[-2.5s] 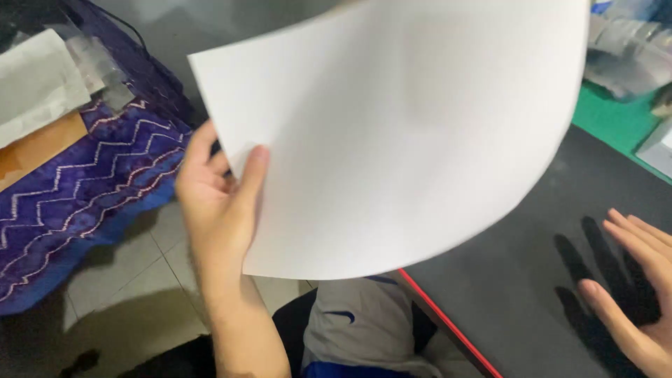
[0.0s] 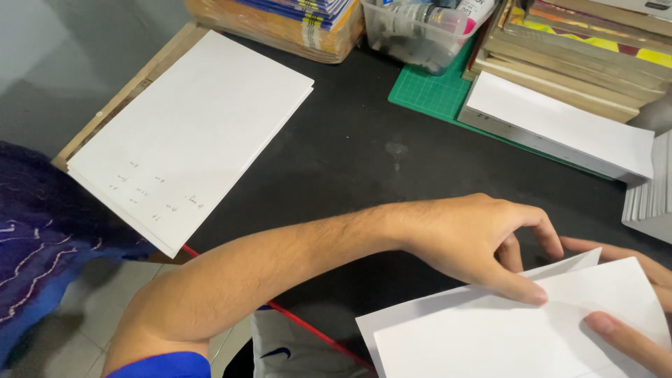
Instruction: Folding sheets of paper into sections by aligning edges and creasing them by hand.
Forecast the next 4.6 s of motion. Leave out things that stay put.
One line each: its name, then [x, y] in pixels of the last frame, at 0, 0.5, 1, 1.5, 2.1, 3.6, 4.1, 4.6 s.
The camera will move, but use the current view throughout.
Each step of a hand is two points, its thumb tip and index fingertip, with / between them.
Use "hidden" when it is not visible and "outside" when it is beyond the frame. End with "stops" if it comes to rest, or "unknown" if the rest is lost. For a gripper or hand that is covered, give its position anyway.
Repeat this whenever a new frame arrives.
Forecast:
white printed paper sheet: [514, 331] [526, 321] [547, 327] [537, 329] [536, 321] [556, 273] [539, 243] [547, 266]
left hand: [542, 296]/[554, 261] [514, 258]/[586, 219] [513, 269]/[583, 245] [499, 269]/[578, 250] [494, 266]/[579, 244] [476, 239]/[508, 199] [471, 220]/[505, 193] [462, 211]/[497, 194]
right hand: [580, 313]/[562, 261] [594, 308]/[595, 244] [576, 296]/[558, 287] [573, 290]/[559, 279] [574, 292]/[564, 282] unknown

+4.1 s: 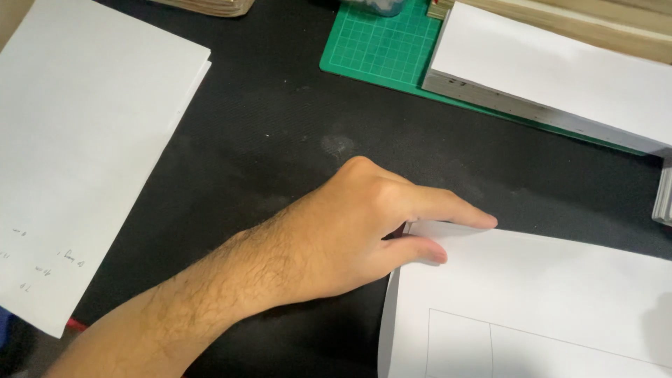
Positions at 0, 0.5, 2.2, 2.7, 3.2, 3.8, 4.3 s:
white printed paper sheet: [536, 310] [551, 300] [574, 282] [532, 278] [519, 313] [523, 299] [521, 298]
left hand: [440, 260]/[489, 224] [435, 232]/[485, 206] [460, 220]/[502, 193] [446, 219]/[486, 195] [436, 219]/[491, 205] [394, 215]/[482, 208] [417, 227]/[499, 208]

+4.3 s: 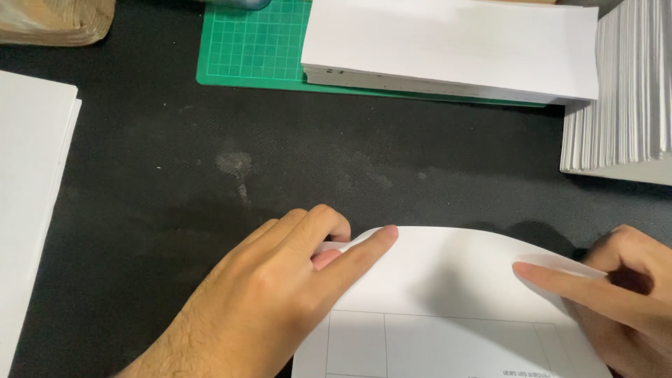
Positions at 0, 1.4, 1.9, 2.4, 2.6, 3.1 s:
white printed paper sheet: [441, 310] [407, 273] [433, 293] [442, 281] [436, 301] [424, 318]
left hand: [313, 266]/[389, 229] [379, 267]/[358, 246] [377, 321]/[380, 262] unknown

